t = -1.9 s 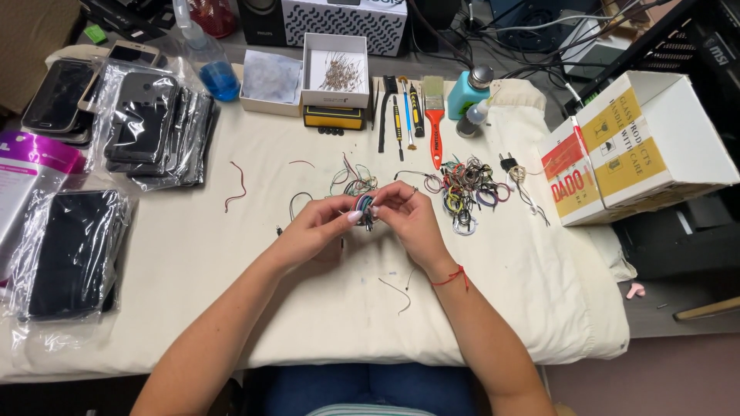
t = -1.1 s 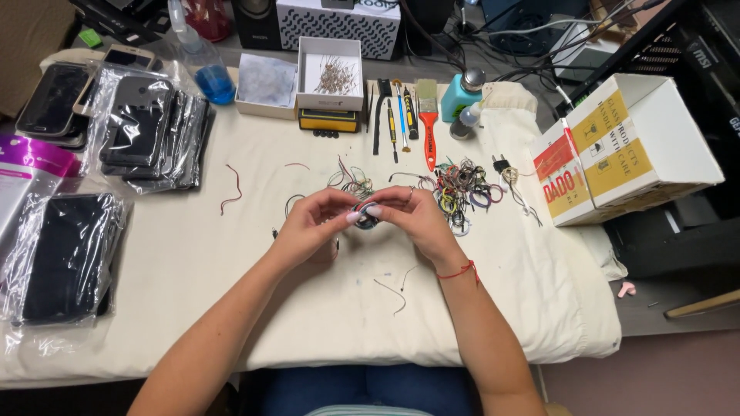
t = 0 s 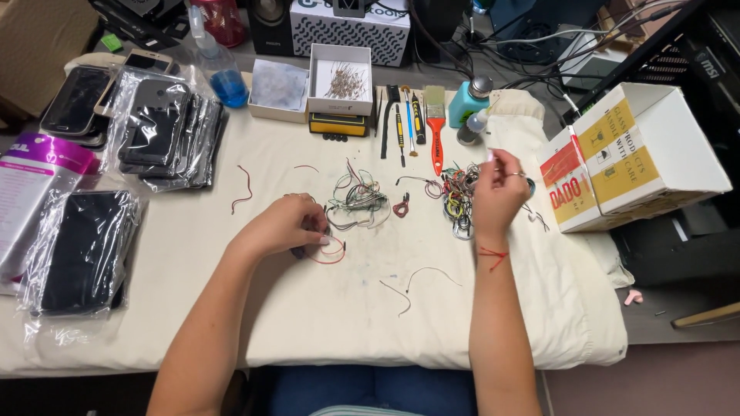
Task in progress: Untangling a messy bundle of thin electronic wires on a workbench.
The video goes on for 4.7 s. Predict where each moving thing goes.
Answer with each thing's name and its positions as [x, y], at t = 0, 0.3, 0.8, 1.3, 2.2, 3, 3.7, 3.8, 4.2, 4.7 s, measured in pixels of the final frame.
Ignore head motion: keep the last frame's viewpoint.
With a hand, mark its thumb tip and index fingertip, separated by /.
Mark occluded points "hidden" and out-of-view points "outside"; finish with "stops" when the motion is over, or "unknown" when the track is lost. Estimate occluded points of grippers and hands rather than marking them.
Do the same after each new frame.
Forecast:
thin dark red and black wire: [321, 225] [350, 206] [363, 196] [373, 172] [369, 209] [367, 215] [379, 219] stops
left hand: [322, 240]/[322, 232] [330, 211]/[329, 207] [323, 182]/[328, 185] [278, 157]/[287, 154] [331, 216]/[348, 205] [340, 204]/[347, 178] [358, 238]/[366, 222] [357, 238]/[364, 224] [361, 237]/[368, 228] [360, 234]/[370, 227]
right hand: [492, 162]/[491, 155] [376, 202]/[374, 195] [381, 200]/[380, 195] [461, 161]/[460, 160] [376, 211]/[367, 191] [356, 234]/[357, 232] [370, 215]/[369, 220] stops

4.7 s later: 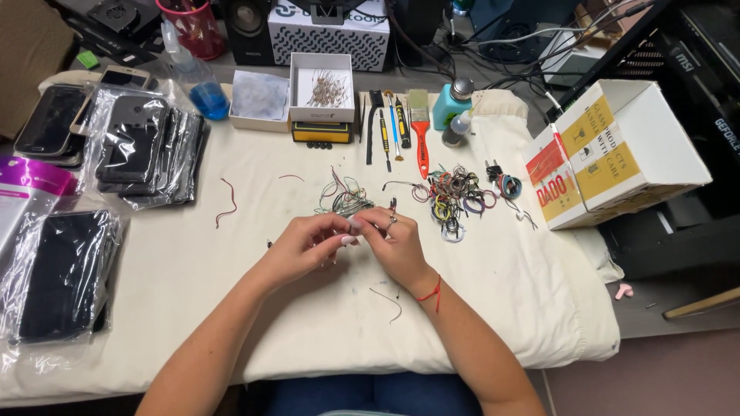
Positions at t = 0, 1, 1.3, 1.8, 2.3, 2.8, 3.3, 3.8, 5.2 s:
thin dark red and black wire: [351, 230] [334, 231] [341, 240] [348, 242] [336, 226] [338, 225] [338, 238] [342, 239] [342, 216]
left hand: [346, 241]/[357, 233] [335, 222]/[346, 202] [333, 241]/[349, 232] [344, 255]/[359, 254] [335, 214]/[345, 197] [336, 225]/[347, 215] [334, 239]/[351, 230] [338, 237]/[345, 229] [338, 220]/[338, 203]
right hand: [354, 217]/[351, 223] [343, 238]/[338, 237] [348, 238]/[345, 237] [355, 228]/[356, 224] [343, 232]/[343, 231] [344, 227]/[346, 225] [343, 238]/[346, 237] [347, 231]/[350, 231] [356, 221]/[347, 213]

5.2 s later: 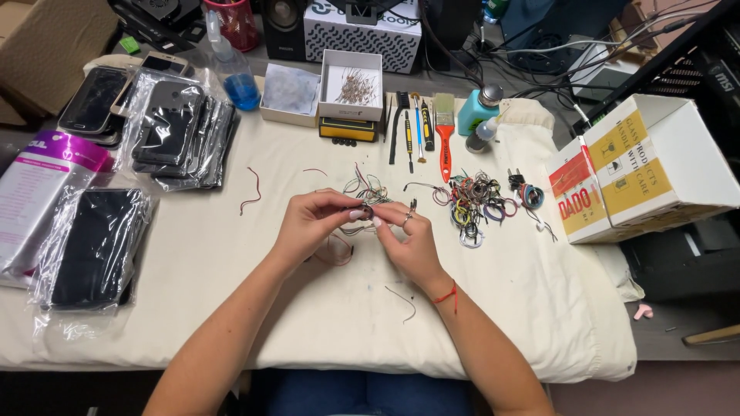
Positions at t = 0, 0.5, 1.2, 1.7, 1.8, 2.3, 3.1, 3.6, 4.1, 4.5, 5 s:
thin dark red and black wire: [364, 213] [368, 213] [370, 215] [372, 216] [371, 217] [376, 221] [373, 222] [374, 219] [373, 219] [369, 218] [475, 185]
left hand: [360, 216]/[361, 200] [361, 216]/[364, 205] [364, 219]/[367, 206] [364, 218]/[369, 207] [363, 218]/[370, 208] [364, 225]/[375, 217] [365, 221]/[369, 214] [370, 221]/[369, 211] [367, 214]/[363, 208] [366, 214]/[362, 205] [345, 191]/[348, 193]
right hand: [377, 219]/[369, 210] [376, 216]/[373, 206] [376, 220]/[373, 213] [381, 220]/[375, 210] [381, 220]/[373, 210] [387, 224]/[370, 213] [370, 228]/[377, 219] [384, 212]/[385, 208] [382, 213]/[385, 211] [375, 217]/[385, 213] [476, 187]/[482, 178]

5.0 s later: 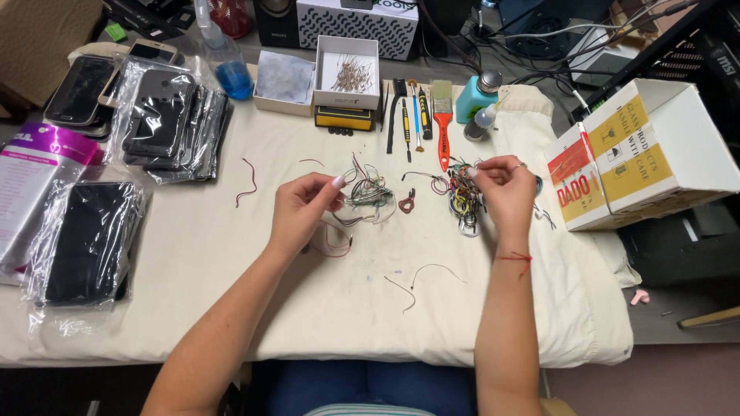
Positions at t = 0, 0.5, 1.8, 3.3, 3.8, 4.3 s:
thin dark red and black wire: [472, 174] [498, 184] hidden hidden hidden hidden
thin red-orange wire: [332, 242] [332, 242] [352, 226] [362, 210] [392, 214] [360, 217]
left hand: [340, 183]/[342, 184] [327, 217]/[333, 209] [336, 218]/[335, 217] [341, 203]/[349, 197] [368, 242]/[376, 244] [356, 211]/[367, 200]
right hand: [473, 176]/[479, 167] [503, 184]/[507, 177] [359, 222]/[357, 217] [370, 216]/[363, 216] [417, 185]/[405, 189] [353, 234]/[350, 234]

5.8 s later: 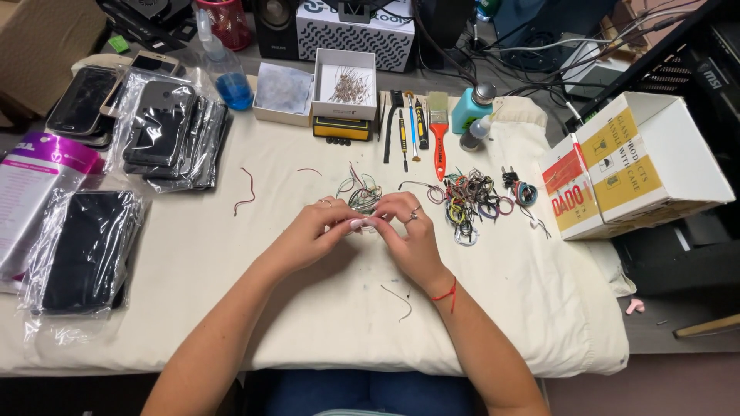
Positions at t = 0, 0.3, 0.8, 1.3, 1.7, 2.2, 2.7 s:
left hand: [359, 222]/[366, 225] [362, 237]/[371, 236] [363, 238]/[370, 231] [359, 223]/[363, 215] stops
right hand: [369, 218]/[373, 217] [371, 221]/[376, 219] [369, 221]/[370, 217] [373, 217]/[365, 208] [370, 219]/[366, 208] [374, 221]/[373, 217] [356, 236]/[367, 227]

